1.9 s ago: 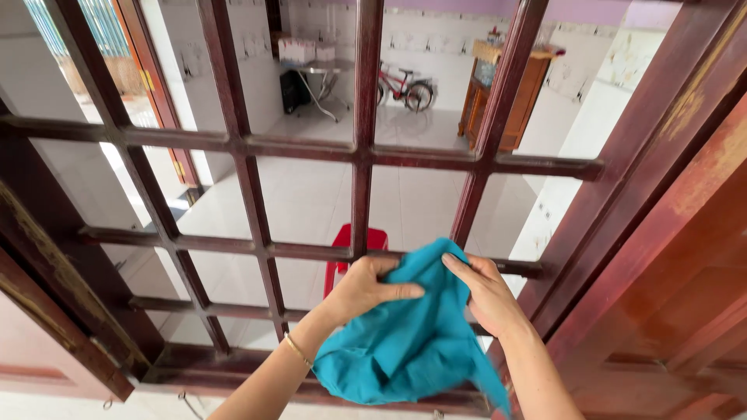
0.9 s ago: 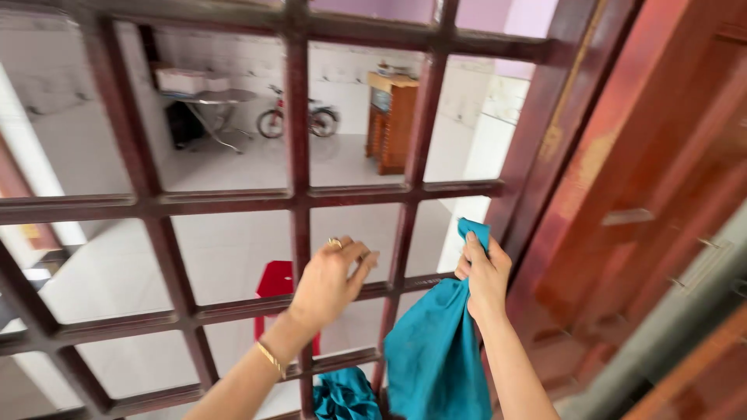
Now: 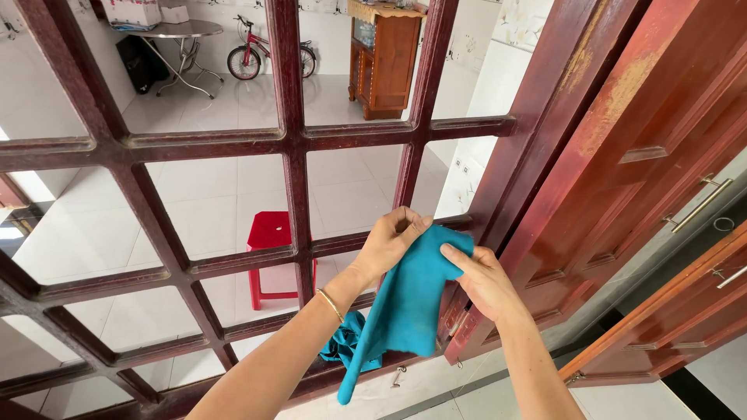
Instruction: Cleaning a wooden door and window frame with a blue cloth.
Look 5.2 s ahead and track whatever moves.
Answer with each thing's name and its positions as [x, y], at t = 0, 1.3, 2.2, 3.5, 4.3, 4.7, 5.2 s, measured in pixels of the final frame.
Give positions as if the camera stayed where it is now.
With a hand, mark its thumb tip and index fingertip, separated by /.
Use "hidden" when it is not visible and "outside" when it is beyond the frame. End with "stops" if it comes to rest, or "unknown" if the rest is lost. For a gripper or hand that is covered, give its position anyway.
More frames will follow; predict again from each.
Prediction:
blue cleaning cloth: [409, 297] [427, 306] [420, 326] [459, 311] [445, 309] [469, 355] [452, 316]
left hand: [428, 221]/[423, 231] [419, 247]/[414, 264] [431, 251]/[423, 252] [362, 253]/[351, 240] [360, 243]/[355, 233] [359, 252]/[349, 239] [359, 249]/[350, 238]
right hand: [453, 243]/[441, 248] [454, 244]/[431, 231] [448, 237]/[431, 235] [467, 240]/[463, 217] [464, 241]/[464, 212] [475, 267]/[471, 253] [464, 249]/[464, 247]

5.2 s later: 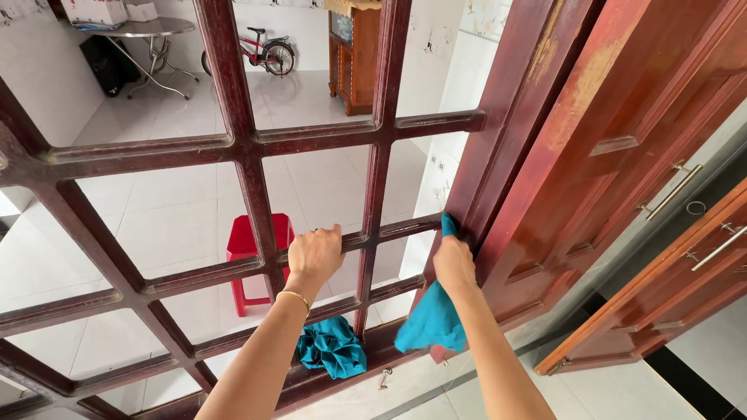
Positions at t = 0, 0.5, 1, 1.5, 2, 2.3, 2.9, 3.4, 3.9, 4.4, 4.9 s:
blue cleaning cloth: [434, 313] [433, 316] [421, 323] [423, 328] [478, 269] [480, 241] [469, 249] [473, 230] [464, 245] [464, 269] [459, 235]
left hand: [340, 251]/[330, 240] [335, 247]/[329, 240] [337, 252]/[328, 243] [338, 252]/[330, 241] [373, 208]/[365, 194] [372, 169]/[355, 151] [359, 142]/[356, 140] [353, 139]/[353, 139] [352, 138]/[353, 137] [351, 139]/[352, 143] [352, 142]/[354, 144]
right hand: [444, 247]/[444, 244] [441, 237]/[438, 217] [438, 252]/[438, 237] [462, 259]/[479, 284] [485, 164]/[476, 143] [477, 142]/[472, 126] [484, 151]/[486, 118] [479, 130]/[477, 114] [480, 147]/[479, 114] [488, 185]/[488, 171] [478, 158]/[477, 149]

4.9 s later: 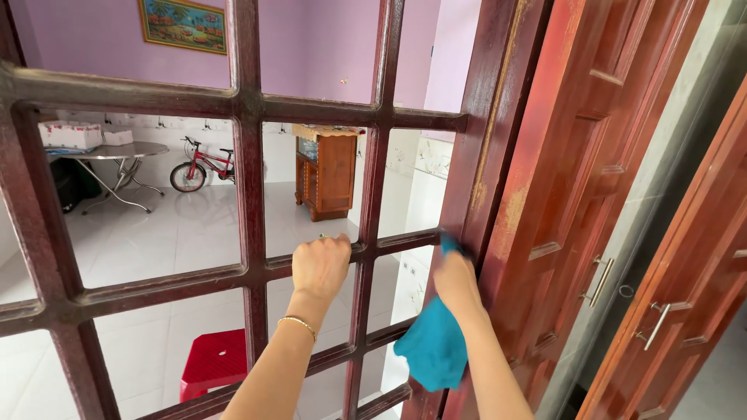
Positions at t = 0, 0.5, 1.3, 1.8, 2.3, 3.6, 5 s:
blue cleaning cloth: [435, 336] [436, 411] [471, 351] [436, 334] [463, 317] [464, 256] [412, 280]
left hand: [331, 253]/[333, 255] [330, 245]/[331, 247] [331, 249]/[332, 250] [330, 254]/[332, 253] [334, 255]/[333, 254] [322, 136]/[324, 128] [382, 183]/[386, 190]
right hand: [443, 261]/[442, 253] [464, 320]/[472, 336] [452, 238]/[456, 249] [441, 248]/[437, 228] [469, 214]/[466, 214] [466, 152]/[463, 148] [432, 183]/[406, 192]

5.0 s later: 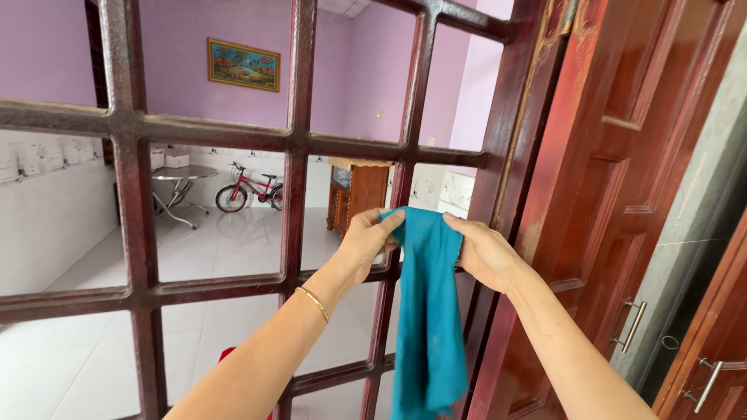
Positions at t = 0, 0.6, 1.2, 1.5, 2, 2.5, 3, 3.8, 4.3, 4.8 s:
blue cleaning cloth: [428, 309] [367, 323] [424, 321] [451, 250] [436, 227] [474, 249] [473, 247] [436, 240] [459, 244] [458, 234]
left hand: [402, 213]/[406, 220] [375, 190]/[365, 196] [400, 268]/[402, 255] [360, 160]/[374, 132] [349, 171]/[353, 159] stops
right hand: [449, 214]/[425, 222] [393, 303]/[384, 303] [462, 225]/[458, 244] [435, 174]/[446, 173] [441, 176]/[443, 173] [487, 186]/[485, 167] [480, 179]/[475, 176] [457, 177]/[456, 174] [479, 186]/[478, 167] [456, 178]/[457, 171]

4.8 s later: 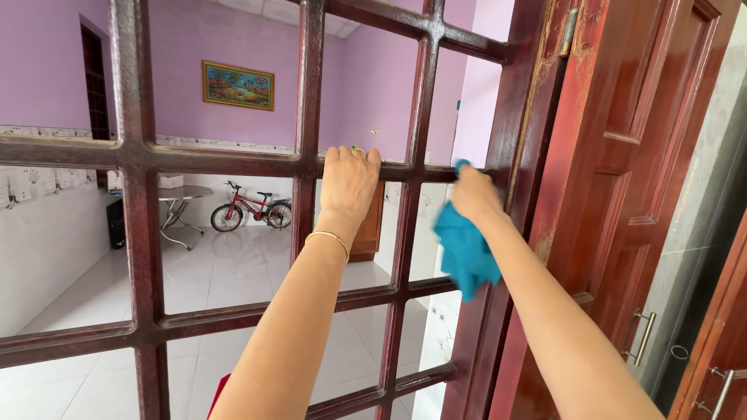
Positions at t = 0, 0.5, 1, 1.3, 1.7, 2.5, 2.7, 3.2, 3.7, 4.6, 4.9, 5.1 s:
blue cleaning cloth: [466, 243] [451, 249] [472, 249] [461, 252] [498, 263] [517, 313] [541, 380] outside outside outside outside outside
left hand: [359, 173]/[362, 168] [358, 173]/[361, 169] [356, 174]/[360, 169] [357, 173]/[360, 168] [356, 174]/[361, 166] [349, 178]/[355, 164] [359, 186]/[359, 164] [361, 377]/[370, 350] [330, 400]/[321, 385] outside outside outside
right hand: [463, 185]/[462, 178] [457, 185]/[458, 183] [479, 183]/[476, 173] [475, 189]/[470, 181] [499, 193]/[500, 188] [514, 240]/[501, 235] [517, 279]/[505, 282] [434, 411]/[429, 404] [430, 392]/[433, 380] outside outside outside

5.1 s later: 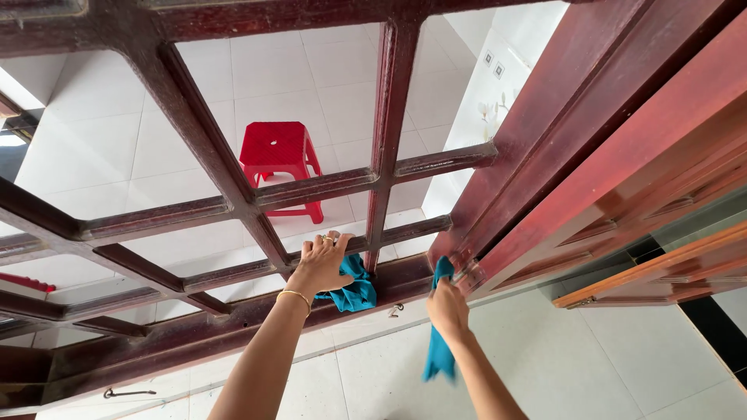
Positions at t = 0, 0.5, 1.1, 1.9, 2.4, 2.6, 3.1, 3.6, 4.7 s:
blue cleaning cloth: [440, 333] [426, 357] [422, 345] [436, 329] [433, 350] [430, 339] [444, 340] [435, 324] [417, 337]
right hand: [436, 289]/[446, 267] [421, 310]/[431, 286] [411, 297]/[418, 281] [427, 308]/[435, 291] [426, 317]/[434, 304] [427, 309]/[434, 300] [435, 316]/[439, 308] [433, 317]/[435, 310] [418, 318]/[418, 318]

